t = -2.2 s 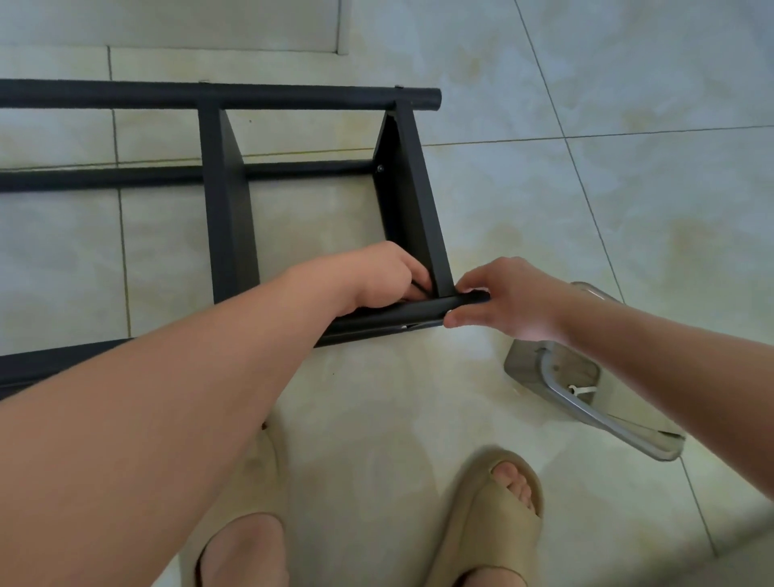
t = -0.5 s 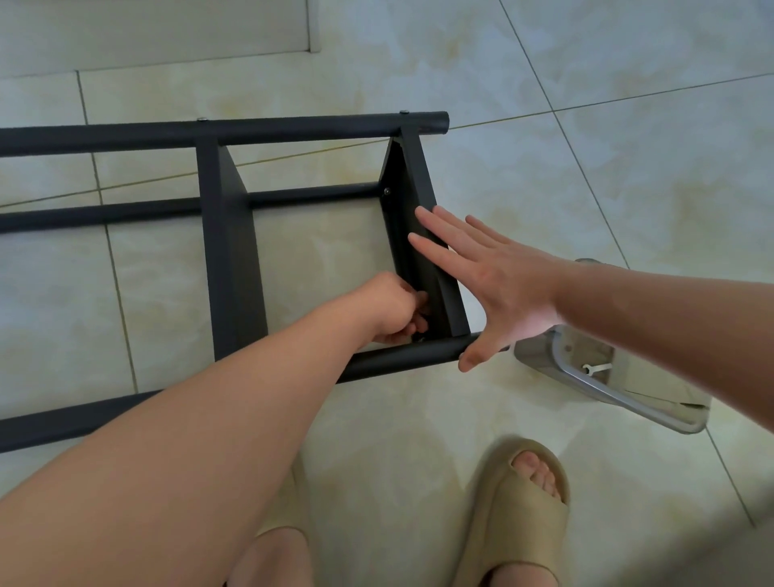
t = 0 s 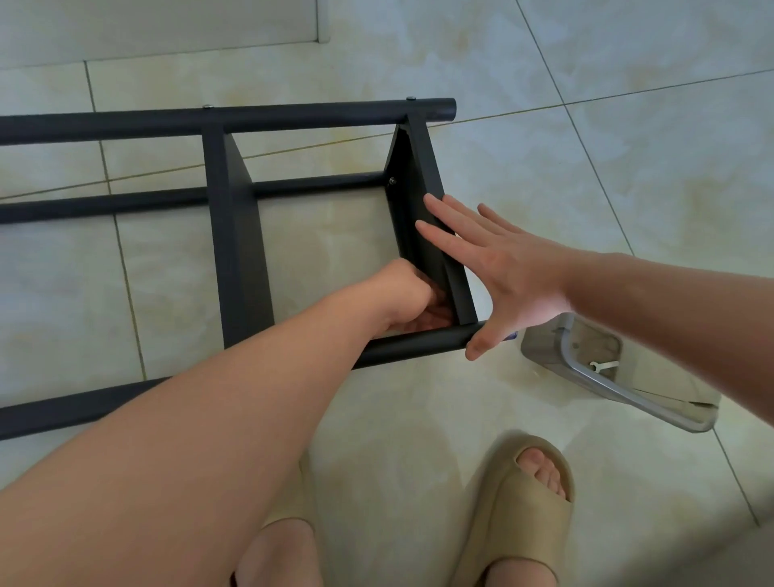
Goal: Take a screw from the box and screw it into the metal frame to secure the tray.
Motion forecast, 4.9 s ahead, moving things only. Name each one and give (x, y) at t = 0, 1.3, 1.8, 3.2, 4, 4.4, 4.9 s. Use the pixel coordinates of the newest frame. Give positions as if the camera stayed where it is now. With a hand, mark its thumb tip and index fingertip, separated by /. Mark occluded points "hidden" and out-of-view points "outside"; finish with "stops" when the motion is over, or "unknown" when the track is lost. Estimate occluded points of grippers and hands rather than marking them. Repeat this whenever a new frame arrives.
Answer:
left hand: (436, 296)/(452, 303) (445, 310)/(450, 300) (447, 321)/(456, 318) stops

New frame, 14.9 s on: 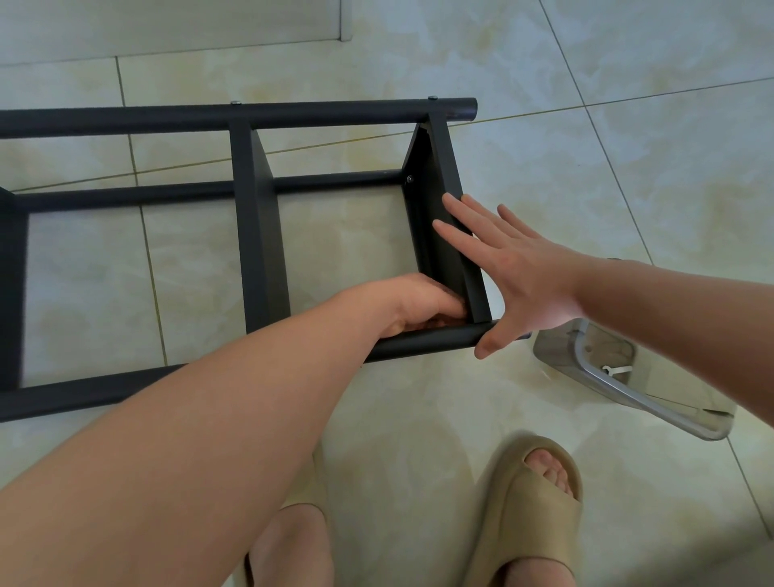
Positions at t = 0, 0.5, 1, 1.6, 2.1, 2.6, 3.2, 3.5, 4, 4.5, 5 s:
black metal rack with trays: (260, 231) (260, 231) (259, 231) (243, 179) stops
small silver wrench: (618, 370) (618, 370) (618, 370) (618, 370) (618, 370) (610, 373) (715, 328) outside hidden hidden (483, 241)
left hand: (465, 318)/(470, 320) (469, 317)/(475, 322) (460, 321)/(469, 318) (441, 237)/(438, 224) (618, 328)/(616, 309) (588, 365)/(581, 358) (609, 362)/(622, 333) (676, 270)/(656, 229) unknown
right hand: (472, 358)/(433, 218) (470, 358)/(433, 218) (471, 357)/(435, 217) (467, 283)/(463, 202) (653, 331)/(632, 316) (625, 363)/(610, 350) (655, 354)/(648, 350) outside unknown

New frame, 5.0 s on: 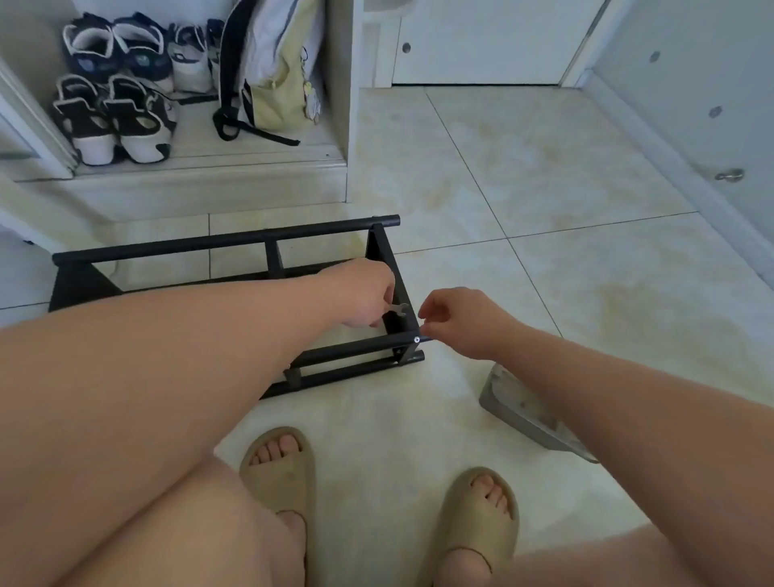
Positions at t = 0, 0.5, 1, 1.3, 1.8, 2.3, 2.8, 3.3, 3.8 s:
black metal rack with trays: (276, 264) (279, 299) (286, 312) (296, 307) (270, 294) (260, 286) stops
small silver wrench: (397, 309) (367, 329) (372, 355) (377, 349) (342, 339) (339, 334) (364, 345) (367, 328) (369, 326)
left hand: (378, 303)/(381, 310) (353, 337)/(354, 340) (364, 356)/(363, 364) (366, 355)/(368, 358) (334, 338)/(333, 345) (332, 334)/(334, 337) (353, 341)/(360, 339) (369, 331)/(369, 328) (364, 318)/(364, 319)
right hand: (422, 327)/(419, 320) (418, 338)/(422, 335) (421, 368)/(431, 361) (427, 370)/(437, 364) (391, 359)/(401, 355) (372, 359)/(368, 298) (362, 358)/(365, 291) (364, 354)/(370, 293) (364, 354)/(374, 289)

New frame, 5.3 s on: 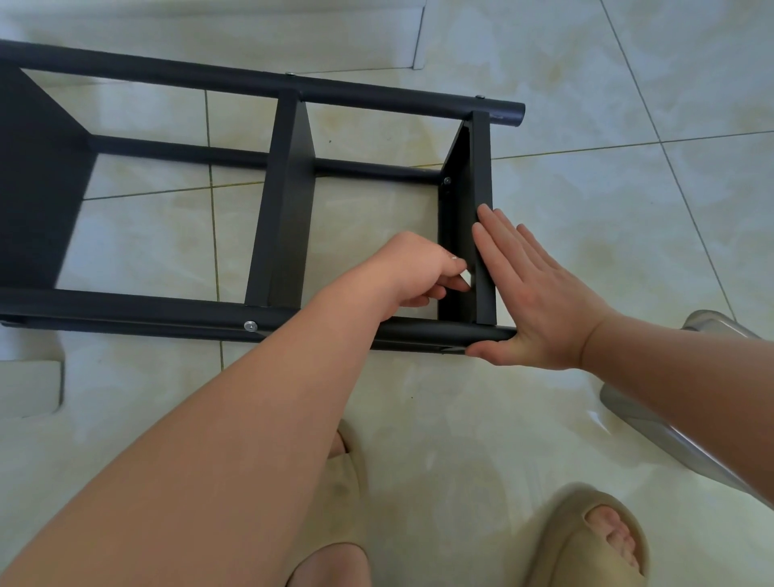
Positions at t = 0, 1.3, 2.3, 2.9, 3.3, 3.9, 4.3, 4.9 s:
small silver wrench: (466, 277) (464, 287) (460, 304) (459, 304) (466, 286) stops
left hand: (464, 260)/(463, 266) (455, 272)/(456, 280) (444, 302)/(449, 313) (447, 290)/(458, 292) (464, 270)/(464, 273) (461, 263)/(466, 266) (462, 265)/(465, 271) (457, 269)/(460, 281)

